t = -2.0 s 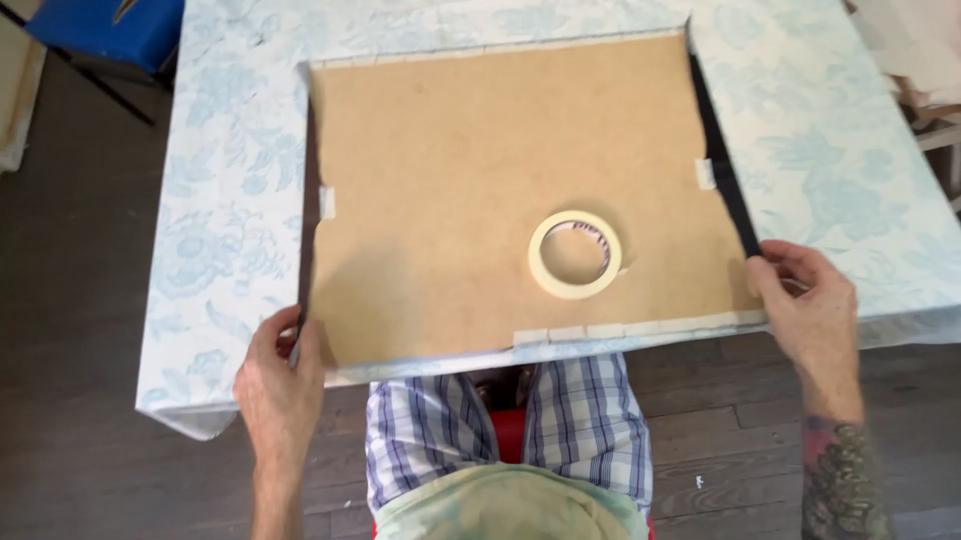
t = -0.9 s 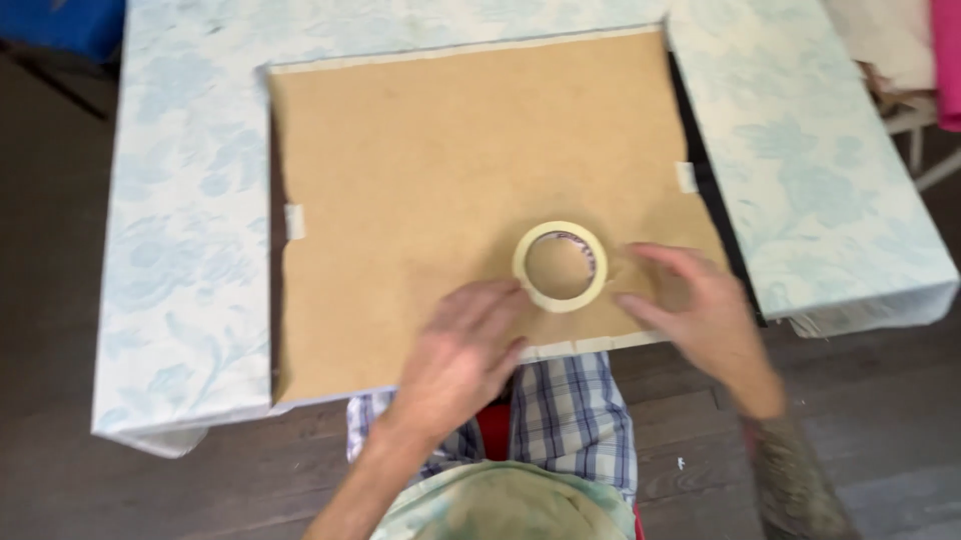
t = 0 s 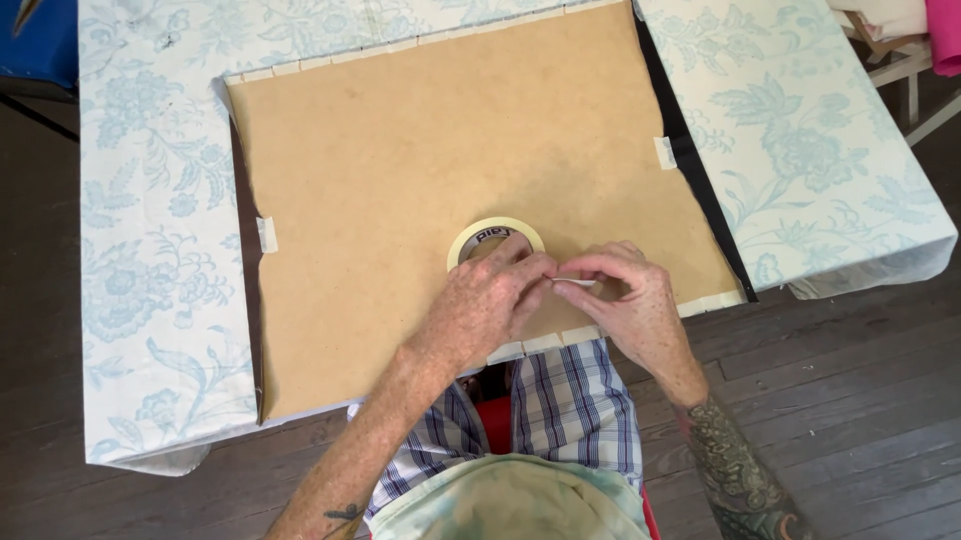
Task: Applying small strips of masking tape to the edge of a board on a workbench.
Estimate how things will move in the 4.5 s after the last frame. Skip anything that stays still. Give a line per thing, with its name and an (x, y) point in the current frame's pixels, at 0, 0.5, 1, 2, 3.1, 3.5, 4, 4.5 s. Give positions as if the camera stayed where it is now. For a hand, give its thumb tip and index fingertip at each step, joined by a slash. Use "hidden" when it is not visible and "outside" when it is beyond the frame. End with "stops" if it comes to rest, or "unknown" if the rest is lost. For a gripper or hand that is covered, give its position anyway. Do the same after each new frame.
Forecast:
roll of masking tape: (495, 260) (477, 251) (487, 240) stops
short strip of masking tape: (574, 280) (545, 354) (515, 433) (486, 413) (484, 395) (481, 385) stops
left hand: (535, 288)/(551, 277) (530, 258)/(531, 260) (549, 287)/(535, 216) (470, 416)/(472, 411) (472, 401)/(474, 398) (471, 388)/(476, 388) stops
right hand: (551, 286)/(555, 268) (536, 289)/(537, 284) (511, 440)/(502, 429) (515, 424)/(518, 390) (497, 399)/(503, 404) (501, 387)/(500, 394) stops

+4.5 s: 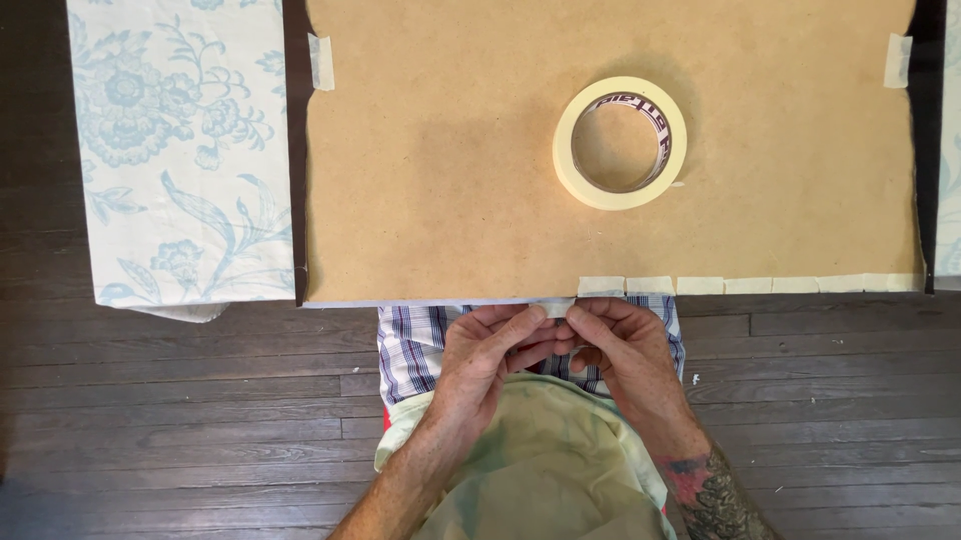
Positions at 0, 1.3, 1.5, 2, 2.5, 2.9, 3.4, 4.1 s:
left hand: (547, 310)/(548, 310) (547, 309)/(550, 307) (546, 309)/(550, 309) (542, 309)/(547, 309) (528, 295)/(539, 313) (529, 296)/(546, 311) (547, 336)/(540, 327) (534, 294)/(540, 301)
right hand: (573, 312)/(565, 318) (571, 311)/(564, 314) (571, 311)/(564, 313) (573, 310)/(564, 312) (575, 310)/(564, 306) (567, 333)/(588, 332) (569, 298)/(566, 299) (573, 297)/(569, 295)

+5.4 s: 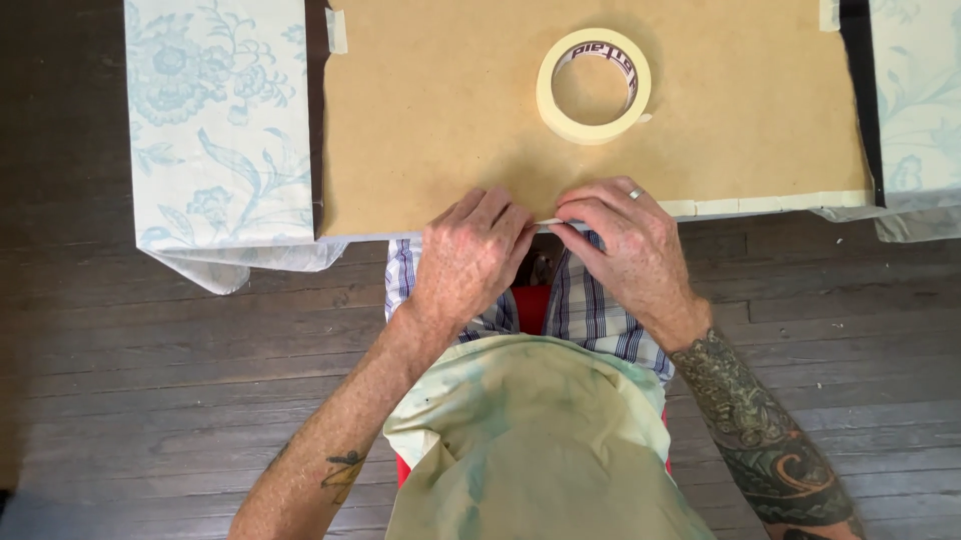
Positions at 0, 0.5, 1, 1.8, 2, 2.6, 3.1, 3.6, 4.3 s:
short strip of masking tape: (548, 222) (544, 225) (545, 225) (543, 220) (542, 220) (543, 220) (543, 221) (545, 223) (570, 208)
left hand: (529, 228)/(519, 225) (525, 228)/(525, 232) (518, 232)/(519, 240) (525, 223)/(520, 226) (522, 215)/(513, 223) (531, 227)/(519, 211) (525, 225)/(511, 216) (526, 223)/(499, 218) (532, 202)/(520, 204)
right hand: (558, 223)/(558, 217) (560, 226)/(556, 222) (561, 222)/(563, 219) (560, 223)/(566, 220) (559, 226)/(566, 221) (549, 228)/(559, 218) (546, 226)/(559, 210) (560, 220)/(577, 214) (598, 238)/(585, 225)

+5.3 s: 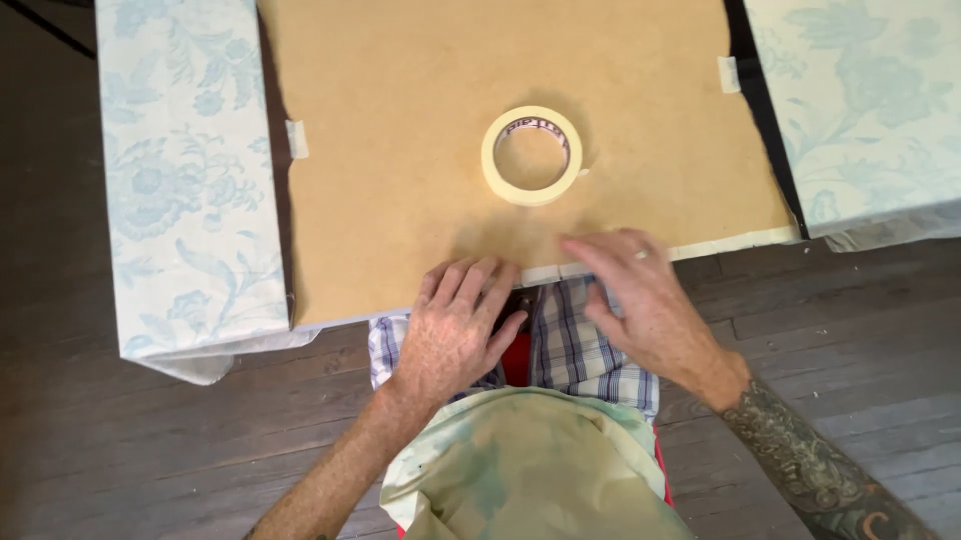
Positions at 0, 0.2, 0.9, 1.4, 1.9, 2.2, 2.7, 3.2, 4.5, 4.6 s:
brown board: (514, 111) (520, 106) (548, 95) (515, 108) stops
roll of masking tape: (532, 154) (532, 154) (532, 154) (529, 151) (498, 159) (497, 161) (482, 152) (490, 149) stops
short strip of masking tape: hidden hidden hidden hidden (574, 181) (581, 179) (586, 198) (530, 338) (474, 327) (478, 324)
left hand: (521, 308)/(513, 269) (545, 312)/(541, 269) (643, 289)/(647, 257) (551, 200)/(562, 176) (543, 190)/(556, 181) (546, 174)/(553, 171) (536, 165)/(539, 163) (476, 258)/(463, 287) (463, 331)/(465, 326) (468, 326)/(468, 323)
right hand: (597, 287)/(558, 247) (586, 304)/(560, 269) (819, 250)/(837, 231) (572, 172)/(580, 140) (561, 193)/(570, 155) (555, 183)/(564, 169) (563, 200)/(571, 194) (529, 344)/(528, 318) (489, 323)/(486, 337) (496, 323)/(491, 336)

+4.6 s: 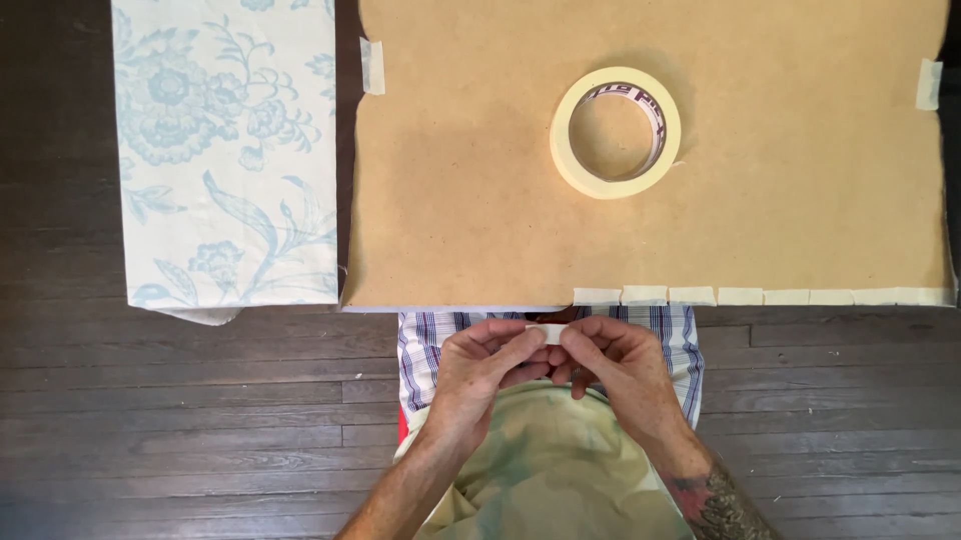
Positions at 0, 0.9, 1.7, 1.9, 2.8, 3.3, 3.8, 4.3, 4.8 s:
short strip of masking tape: (547, 333) (547, 320) (545, 316) (545, 316) (548, 315) (548, 314) (549, 313) stops
left hand: (539, 336)/(535, 330) (524, 324)/(521, 313) (529, 328)/(523, 317) (528, 326)/(524, 318) (532, 326)/(529, 315) (528, 325)/(525, 314) (522, 323)/(523, 314) (527, 328)/(523, 314) (543, 303)/(545, 292)
right hand: (567, 335)/(556, 346) (563, 327)/(556, 335) (567, 325)/(555, 330) (568, 324)/(557, 330) (572, 324)/(560, 329) (573, 321)/(561, 326) (578, 322)/(564, 320) (567, 314)/(580, 303) (564, 303)/(565, 287)

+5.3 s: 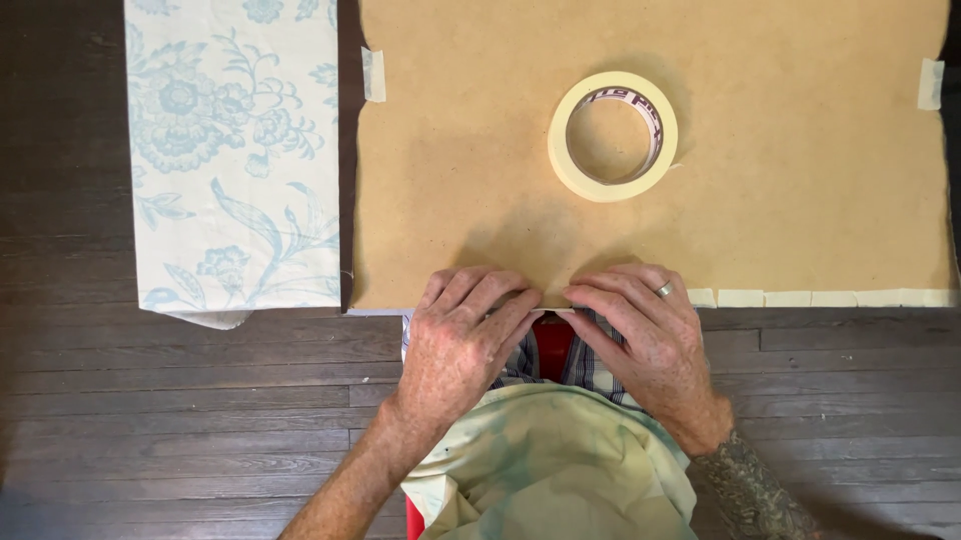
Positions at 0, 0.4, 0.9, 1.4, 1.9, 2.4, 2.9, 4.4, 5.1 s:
brown board: (652, 85) (652, 85) (652, 90) (651, 97) (644, 110) (649, 116) (655, 219) stops
left hand: (534, 300)/(537, 296) (531, 310)/(540, 314) (527, 316)/(538, 313) (530, 321)/(536, 315) (530, 317)/(532, 316) (530, 307)/(530, 307) (519, 307)/(522, 313) (530, 325)/(507, 308) (551, 320)/(515, 305)
right hand: (564, 306)/(563, 293) (559, 311)/(559, 310) (555, 310)/(556, 308) (560, 313)/(560, 301) (558, 317)/(556, 313) (563, 316)/(561, 311) (561, 313)/(564, 312) (555, 320)/(572, 286) (564, 297)/(575, 280)

